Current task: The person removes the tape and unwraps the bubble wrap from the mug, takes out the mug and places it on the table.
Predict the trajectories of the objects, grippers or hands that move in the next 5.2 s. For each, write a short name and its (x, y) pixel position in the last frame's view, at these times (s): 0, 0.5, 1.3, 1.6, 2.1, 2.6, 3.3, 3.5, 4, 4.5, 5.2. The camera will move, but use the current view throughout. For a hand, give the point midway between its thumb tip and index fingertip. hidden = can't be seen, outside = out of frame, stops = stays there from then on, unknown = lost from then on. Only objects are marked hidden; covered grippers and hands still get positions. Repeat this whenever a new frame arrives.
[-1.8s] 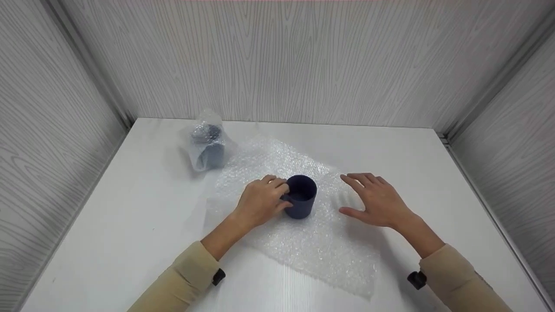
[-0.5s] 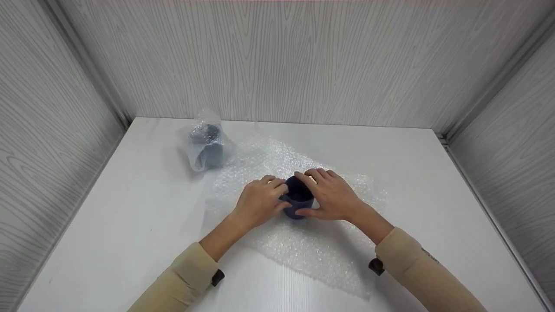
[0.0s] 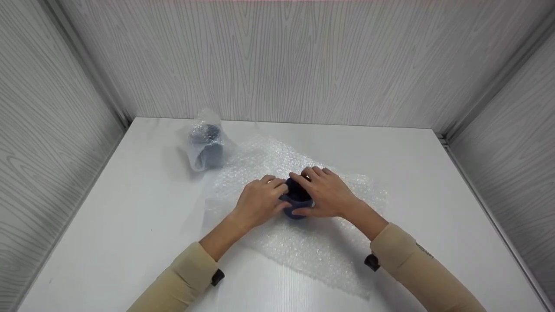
dark blue mug: (299, 197) (298, 197) (297, 197) (297, 197) (297, 198) (298, 197) (318, 197) (331, 199) (356, 209) (359, 218) (351, 225)
bubble wrap sheet: (293, 220) (293, 220) (293, 220) (293, 220) (293, 220) (291, 219) (293, 212) (293, 210) (293, 209) (297, 202) (312, 182)
left hand: (284, 195) (282, 192) (268, 212) (265, 220) (262, 226) (262, 227) (263, 223) (264, 222) (263, 222) (267, 215) (280, 202)
right hand: (289, 189) (289, 190) (289, 190) (289, 190) (289, 190) (290, 191) (311, 191) (323, 193) (350, 202) (353, 210) (344, 216)

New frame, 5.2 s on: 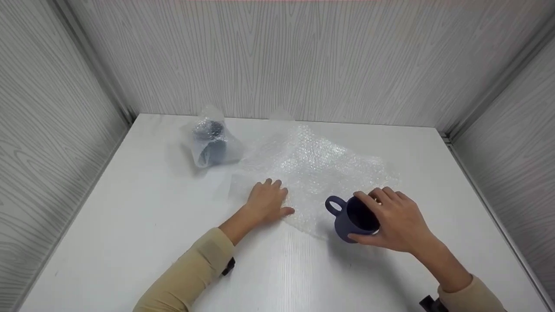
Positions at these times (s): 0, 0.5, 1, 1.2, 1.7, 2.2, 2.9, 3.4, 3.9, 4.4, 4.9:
dark blue mug: (356, 220) (339, 231) (328, 242) stops
bubble wrap sheet: (316, 178) (322, 175) (324, 175) (324, 175) (324, 176) (325, 176) (329, 180) (330, 179) (358, 178) (386, 176) (398, 174)
left hand: (284, 198) (291, 195) (291, 194) (292, 194) (291, 193) (291, 193) (295, 191) (292, 190) (290, 192) (290, 198) (301, 211)
right hand: (349, 211) (331, 223) (318, 234) (316, 235) (316, 237) (327, 217) (348, 202) (352, 207) (368, 208) (380, 206) (387, 203)

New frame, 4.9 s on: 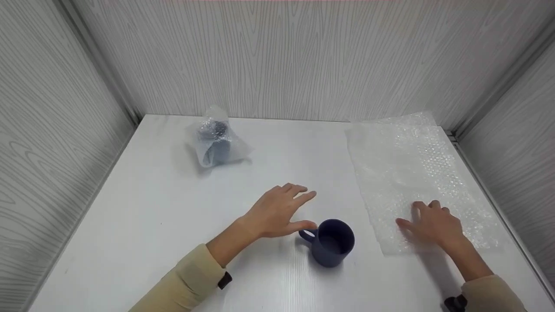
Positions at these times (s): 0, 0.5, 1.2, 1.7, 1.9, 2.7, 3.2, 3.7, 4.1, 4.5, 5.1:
dark blue mug: (332, 243) (332, 243) (336, 243) (336, 243) (336, 241) (299, 220) (251, 207) (211, 198) (179, 190) (162, 187) (152, 186)
left hand: (312, 205) (335, 228) (345, 241) (342, 243) (342, 242) (304, 218) (258, 202) (215, 187) (178, 178) (159, 174) (148, 171)

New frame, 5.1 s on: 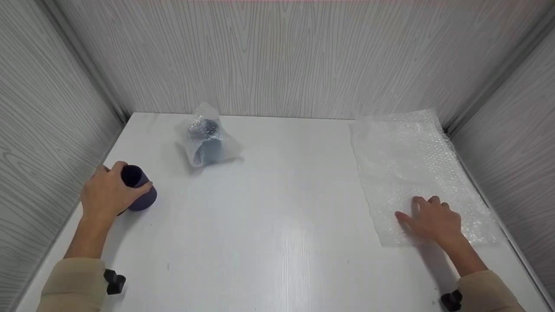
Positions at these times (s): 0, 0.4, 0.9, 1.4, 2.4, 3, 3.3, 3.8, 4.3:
bubble-wrapped mug: (206, 140) (206, 140) (206, 140) (206, 140) (208, 140) (208, 140) (208, 140) (211, 142) (216, 146)
left hand: (135, 171) (135, 170) (166, 154) (197, 143) (205, 136) (205, 137) (205, 138) (208, 141) (213, 146)
right hand: (401, 202) (400, 201) (400, 202) (401, 202) (401, 202) (401, 202) (403, 201) (397, 195) (381, 187)

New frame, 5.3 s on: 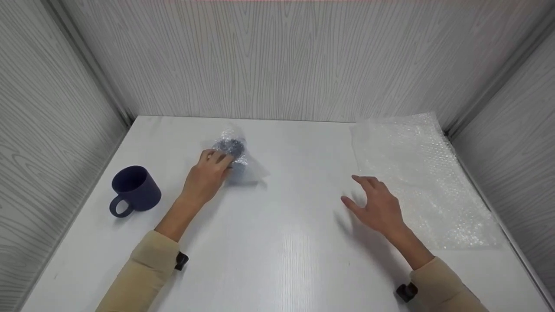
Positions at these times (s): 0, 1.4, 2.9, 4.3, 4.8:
bubble-wrapped mug: (232, 158) (255, 170) (275, 178) (288, 189) (293, 190)
left hand: (228, 160) (248, 176) (269, 187) (274, 189) (273, 191)
right hand: (344, 184) (304, 188) (282, 186) (300, 191) (309, 190)

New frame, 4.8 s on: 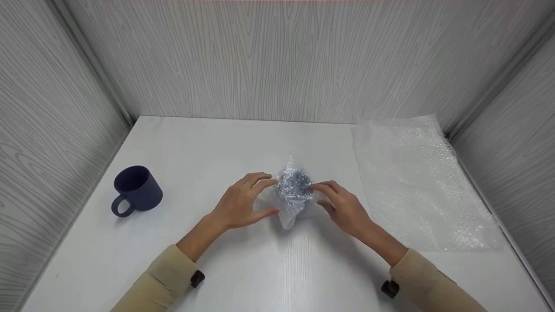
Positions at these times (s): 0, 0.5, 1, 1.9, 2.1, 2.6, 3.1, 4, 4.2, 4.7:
left hand: (274, 192) (278, 195) (280, 200) (280, 197) (281, 197) (283, 199) stops
right hand: (310, 191) (315, 189) (317, 187) (308, 199) (303, 201) (305, 200) (309, 196) (302, 194) stops

